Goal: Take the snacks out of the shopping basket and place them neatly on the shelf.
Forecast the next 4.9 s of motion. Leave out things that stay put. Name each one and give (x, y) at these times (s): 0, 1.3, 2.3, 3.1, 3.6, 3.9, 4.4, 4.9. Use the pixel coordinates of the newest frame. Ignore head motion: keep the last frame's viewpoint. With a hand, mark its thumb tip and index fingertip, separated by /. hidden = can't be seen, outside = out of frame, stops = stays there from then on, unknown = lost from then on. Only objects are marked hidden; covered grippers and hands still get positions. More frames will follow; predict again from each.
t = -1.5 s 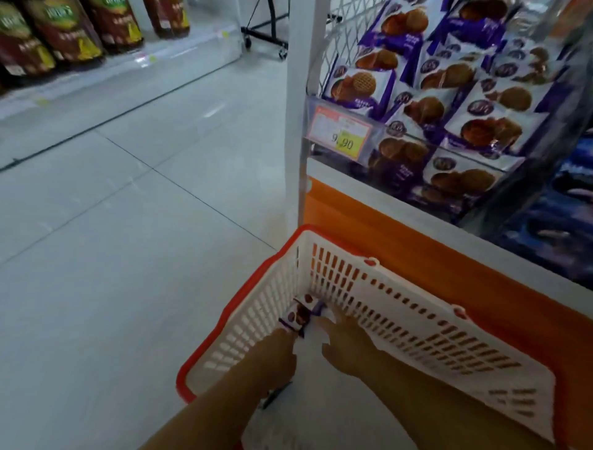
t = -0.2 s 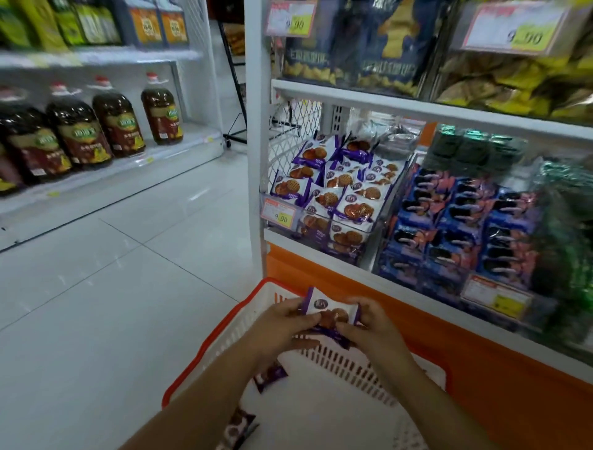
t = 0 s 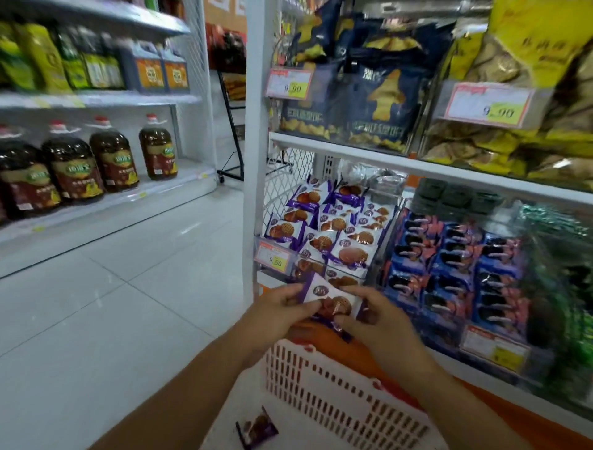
purple and white cookie packet: (330, 302) (350, 193) stops
purple and white cookie packet: (257, 430) (257, 430) (282, 445) (320, 383) (343, 213) (340, 202) stops
left hand: (321, 291)/(325, 281) (263, 353)/(273, 338) (275, 435)/(267, 441) (319, 383)/(317, 371) (306, 235)/(308, 211) (309, 229)/(307, 206) (291, 245)/(294, 224) outside/(234, 432)
right hand: (335, 307)/(340, 282) (285, 340)/(276, 331) outside/(277, 426) (325, 384)/(330, 361) (346, 210)/(348, 199) (340, 196)/(346, 189) (335, 200)/(336, 182) outside/(250, 449)

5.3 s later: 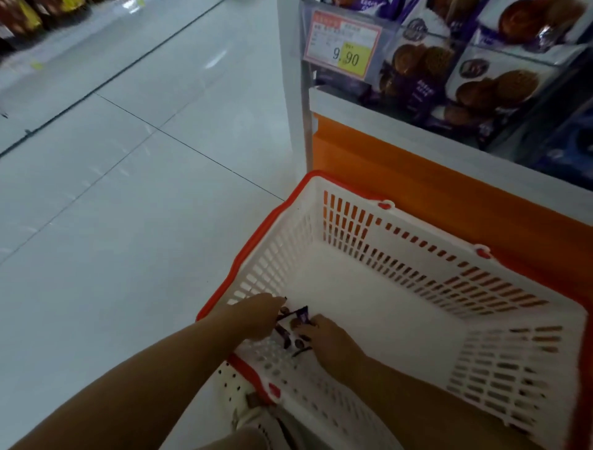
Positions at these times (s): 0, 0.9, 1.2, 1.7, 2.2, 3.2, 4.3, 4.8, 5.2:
purple and white cookie packet: (296, 329) (347, 322) (377, 287) (419, 290) outside outside outside stops
purple and white cookie packet: (288, 329) (288, 329) (288, 329) (288, 329) (288, 329) (288, 329) (288, 329) (288, 329) (334, 333)
left hand: (269, 317)/(281, 303) (317, 324)/(316, 295) (371, 294)/(367, 276) (410, 283)/(406, 258) outside outside (304, 249)/(313, 231) (282, 307)/(294, 277) (295, 310)/(303, 284)
right hand: (295, 341)/(300, 337) (342, 326)/(352, 315) (378, 287)/(381, 261) (435, 284)/(435, 255) outside outside (383, 284)/(366, 251) (297, 337)/(276, 319) (337, 338)/(332, 336)

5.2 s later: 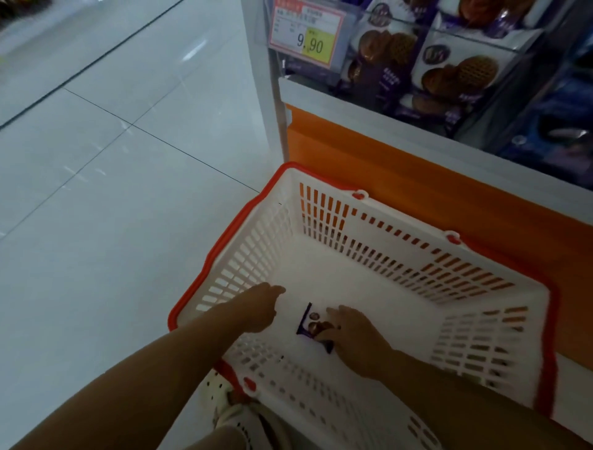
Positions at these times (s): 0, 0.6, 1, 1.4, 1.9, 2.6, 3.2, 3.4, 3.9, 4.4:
purple and white cookie packet: (317, 327) (334, 302) (358, 281) (411, 236) outside outside outside stops
left hand: (277, 305)/(285, 280) (328, 308)/(322, 295) (350, 293)/(357, 278) (418, 248)/(418, 228) outside outside outside outside outside outside
right hand: (320, 331)/(316, 330) (335, 329)/(342, 306) (369, 297)/(373, 271) (429, 245)/(440, 210) outside outside outside outside outside outside

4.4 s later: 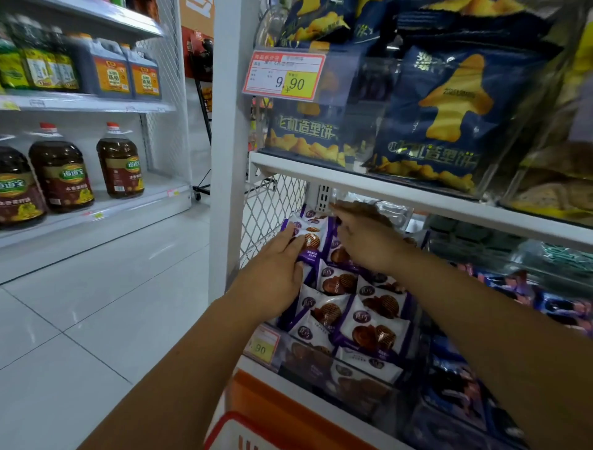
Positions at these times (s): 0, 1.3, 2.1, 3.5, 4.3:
left hand: (303, 257)/(303, 225) (533, 428)/(510, 369) (535, 407)/(516, 368) (531, 379)/(521, 327) (487, 337)/(479, 293)
right hand: (339, 224)/(328, 203) (532, 428)/(506, 400) (547, 388)/(519, 335) outside (528, 350)/(537, 310)

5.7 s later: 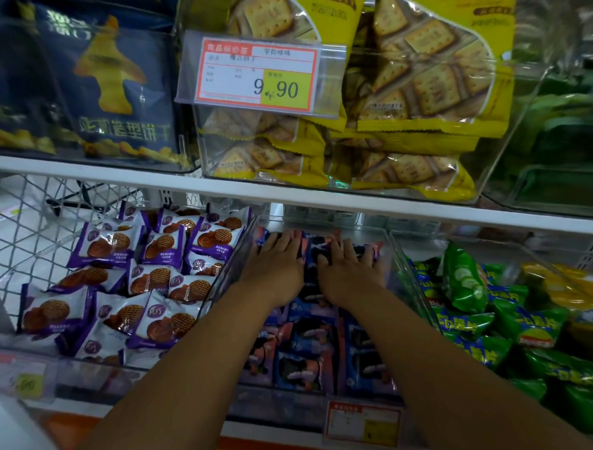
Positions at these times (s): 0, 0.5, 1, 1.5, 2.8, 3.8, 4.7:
left hand: (303, 257)/(298, 229) (197, 290)/(218, 254) (193, 308)/(214, 266) (115, 310)/(141, 273) (65, 331)/(79, 325) (43, 320)/(59, 279) (73, 296)/(92, 280)
right hand: (320, 257)/(330, 238) (290, 316)/(286, 277) (257, 307)/(269, 276) (187, 290)/(178, 277) (106, 353)/(115, 343) (94, 306)/(84, 275) (103, 260)/(83, 237)

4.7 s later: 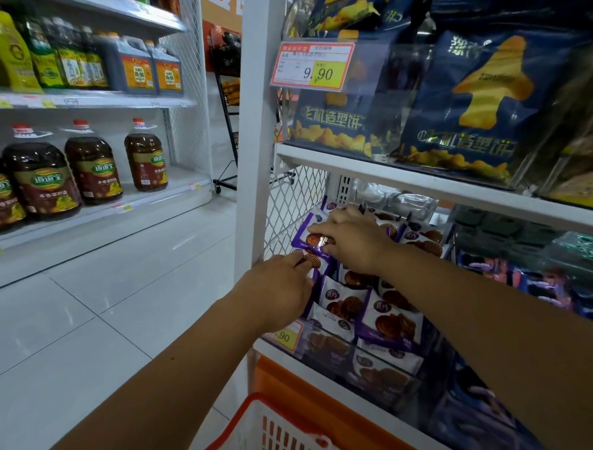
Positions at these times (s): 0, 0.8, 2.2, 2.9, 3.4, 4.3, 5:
left hand: (314, 272)/(315, 261) (350, 275)/(356, 257) (338, 252)/(348, 254) (357, 272)/(364, 257) (348, 259)/(345, 222) (347, 236)/(342, 213) (376, 250)/(376, 226)
right hand: (320, 245)/(306, 222) (379, 256)/(372, 220) (377, 238)/(377, 205) (371, 255)/(378, 236) (383, 225)/(372, 211) (370, 202)/(362, 194) (387, 221)/(367, 217)

